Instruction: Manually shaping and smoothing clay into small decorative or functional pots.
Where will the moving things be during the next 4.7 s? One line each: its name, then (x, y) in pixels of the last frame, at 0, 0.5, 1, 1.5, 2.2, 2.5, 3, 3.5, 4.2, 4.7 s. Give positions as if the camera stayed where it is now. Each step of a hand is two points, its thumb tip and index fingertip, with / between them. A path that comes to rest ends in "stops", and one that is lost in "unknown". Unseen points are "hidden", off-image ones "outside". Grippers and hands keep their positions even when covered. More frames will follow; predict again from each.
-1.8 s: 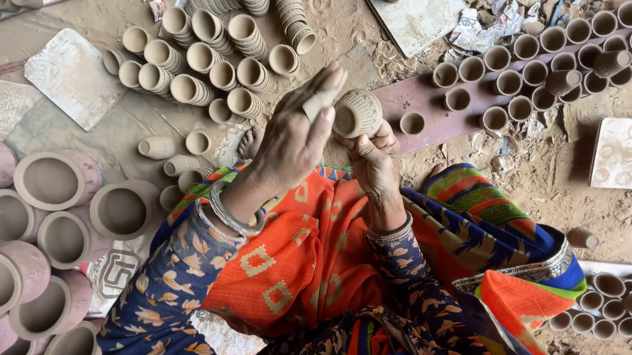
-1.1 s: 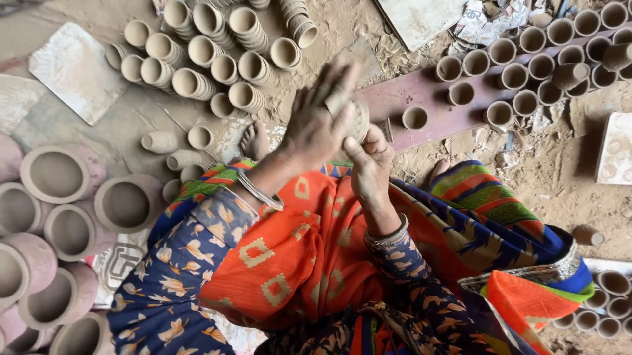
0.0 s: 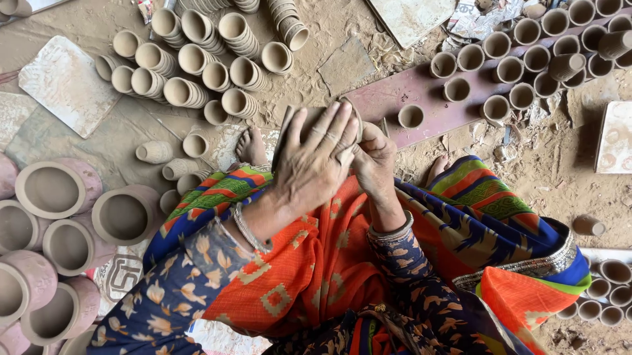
small ribbed clay cup: (354, 126) (355, 122) (344, 120) (352, 119) (350, 124) (350, 125) (349, 128) (333, 134) (319, 142) (309, 149)
dusty piece of sandpaper: (288, 126) (291, 112) (322, 96) (319, 118) (338, 115) (348, 144) (328, 106) (315, 103) (324, 118) (248, 83)
left hand: (350, 152)/(355, 114) (346, 127)/(346, 103) (319, 100)/(339, 85) (332, 126)/(339, 92) (351, 122)/(355, 81) (361, 142)/(360, 97) (343, 111)/(330, 73) (311, 78)/(320, 62) (353, 137)/(347, 91) (234, 58)/(260, 36)
right hand: (346, 141)/(345, 126) (342, 140)/(343, 129) (341, 147)/(345, 128) (349, 145)/(351, 124) (337, 146)/(335, 142) (339, 150)/(339, 143) (339, 147)/(339, 139) (335, 158)/(336, 145) (338, 152)/(337, 144) (320, 169)/(308, 169)

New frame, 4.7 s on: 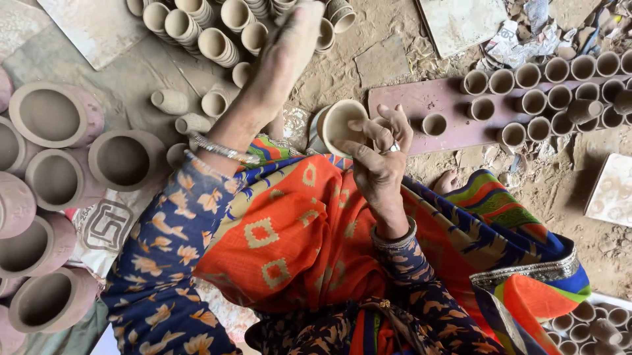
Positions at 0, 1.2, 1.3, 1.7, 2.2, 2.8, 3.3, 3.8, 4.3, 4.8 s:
dusty piece of sandpaper: (301, 44) (86, 78) (71, 76) (74, 80) (157, 60) (368, 84) (312, 60) (309, 81) (278, 94) (262, 99)
small ribbed clay cup: (481, 108) (481, 108) (481, 108) (481, 108) (481, 108) (481, 108) (481, 108) (451, 94) (420, 71) (384, 102)
left hand: (297, 12)/outside (37, 84)/(99, 55) (26, 82)/(86, 49) (26, 82)/(89, 53) (81, 39)/(165, 22) (358, 29)/(373, 35) (302, 14)/(320, 13) (294, 39)/(317, 40) (252, 57)/(290, 51) (231, 68)/(272, 58)
right hand: (350, 150)/(340, 146) (245, 136)/(239, 127) (245, 136)/(239, 127) (253, 138)/(245, 125) (290, 142)/(287, 129) (380, 116)/(389, 102) (420, 117)/(433, 108) (474, 110)/(468, 111) (441, 90)/(434, 78) (423, 91)/(377, 75)

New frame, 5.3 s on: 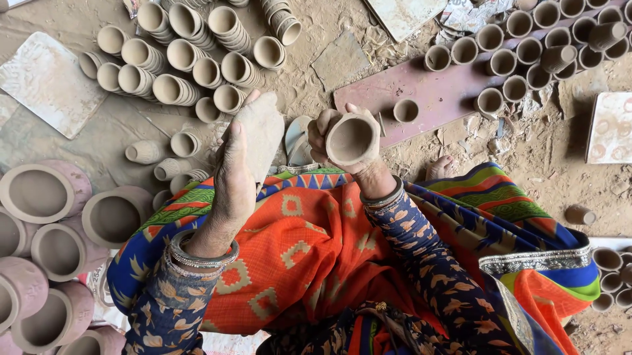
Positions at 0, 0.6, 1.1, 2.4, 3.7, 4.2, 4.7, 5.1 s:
dusty piece of sandpaper: (260, 133) (266, 130) (314, 162) hidden (377, 115) (376, 121) (376, 126) (376, 130)
small ribbed clay cup: (352, 140) (365, 149) (343, 131) (393, 156) (370, 150) (368, 157) (367, 163) (366, 168)
left hand: (232, 122)/(256, 92) (245, 123)/(261, 92) (329, 161)/(327, 117) (421, 225)/(458, 197) (378, 116)/(390, 97) (397, 158)/(401, 120) (386, 120)/(386, 85) (374, 110)/(399, 109)
right hand: (354, 102)/(328, 132) (366, 110)/(343, 149) (355, 98)/(320, 113) (420, 168)/(405, 123) (369, 152)/(375, 139) (368, 153)/(375, 144) (374, 154)/(377, 143) (373, 164)/(379, 147)

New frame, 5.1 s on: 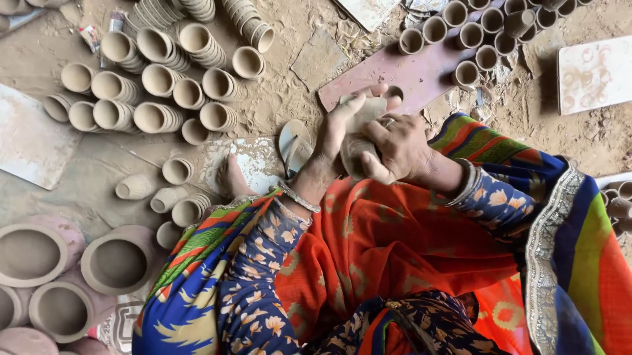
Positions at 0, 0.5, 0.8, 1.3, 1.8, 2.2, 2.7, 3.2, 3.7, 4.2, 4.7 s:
dusty piece of sandpaper: (361, 113) (359, 105) (358, 100) (351, 102) (324, 96) (337, 90) (353, 86) (361, 90) (354, 119) (366, 117) (368, 121)
small ribbed clay cup: (359, 153) (360, 146) (360, 141) (355, 140) (393, 113) (381, 112) (403, 106) (408, 110) (394, 121) stops
left hand: (356, 93)/(381, 87) (386, 150)/(404, 108) (348, 80)/(366, 70) (337, 79)/(360, 73) (301, 69)/(318, 63) (334, 94)/(333, 67) (381, 121)/(390, 97) (387, 132)/(407, 109) (392, 142)/(398, 122) (399, 136)/(401, 129) (387, 148)/(393, 136)
right hand: (365, 148)/(369, 130) (361, 128)/(364, 126) (355, 136)/(360, 110) (351, 139)/(361, 125) (401, 73)/(372, 108) (394, 81)/(369, 96) (409, 79)/(383, 89) (401, 91)/(387, 93) (406, 91)/(388, 97) (405, 92)/(392, 95) (390, 92)/(377, 105)

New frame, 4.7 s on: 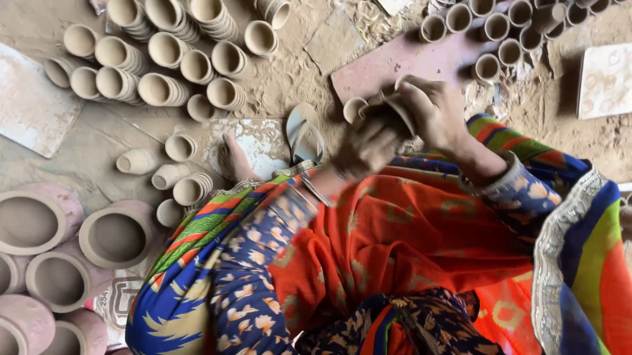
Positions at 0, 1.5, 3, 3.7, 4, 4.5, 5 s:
dusty piece of sandpaper: (378, 111) (360, 84) (377, 148) (373, 151) (371, 152) (368, 154) (358, 103)
small ribbed clay cup: (403, 115) (392, 91) (399, 102) (381, 115) stops
left hand: (397, 141)/(404, 128) (388, 112)/(391, 105) (395, 116)/(405, 108) (385, 133)/(387, 125) (389, 122)/(395, 117) (385, 125)/(395, 118) (390, 128)/(388, 125)
right hand: (404, 81)/(389, 94) (405, 52)/(390, 82) (415, 84)/(387, 81) (384, 92)/(377, 99) (397, 84)/(393, 91) (387, 86)/(384, 100) (397, 86)/(385, 99)

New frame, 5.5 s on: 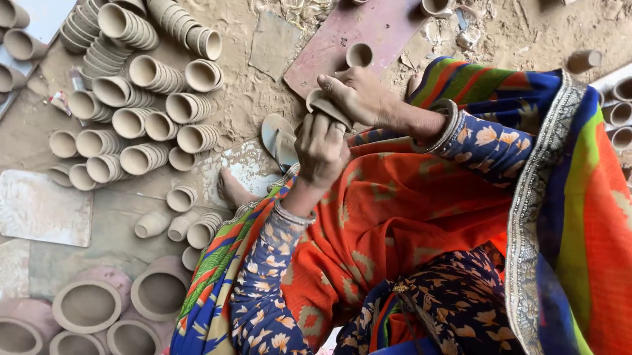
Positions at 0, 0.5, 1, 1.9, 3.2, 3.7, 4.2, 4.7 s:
dusty piece of sandpaper: (305, 119) (300, 126) (294, 134) hidden (255, 115) (247, 100) (191, 164) (221, 157)
small ribbed clay cup: (333, 109) (336, 107) (352, 88) hidden (291, 128) (284, 133) (305, 117) (259, 116)
left hand: (339, 121)/(342, 116) (346, 136)/(347, 128) (291, 119)/(290, 104) (345, 152)/(355, 106) (256, 98)/(251, 68) (252, 90)/(268, 75) (161, 134)/(174, 113) (187, 145)/(195, 114)
right hand: (325, 80)/(329, 99) (332, 93)/(332, 100) (353, 58)/(334, 87) (277, 102)/(264, 116) (295, 131)/(284, 107) (282, 131)/(277, 116) (291, 79)/(284, 132) (279, 89)/(238, 94)

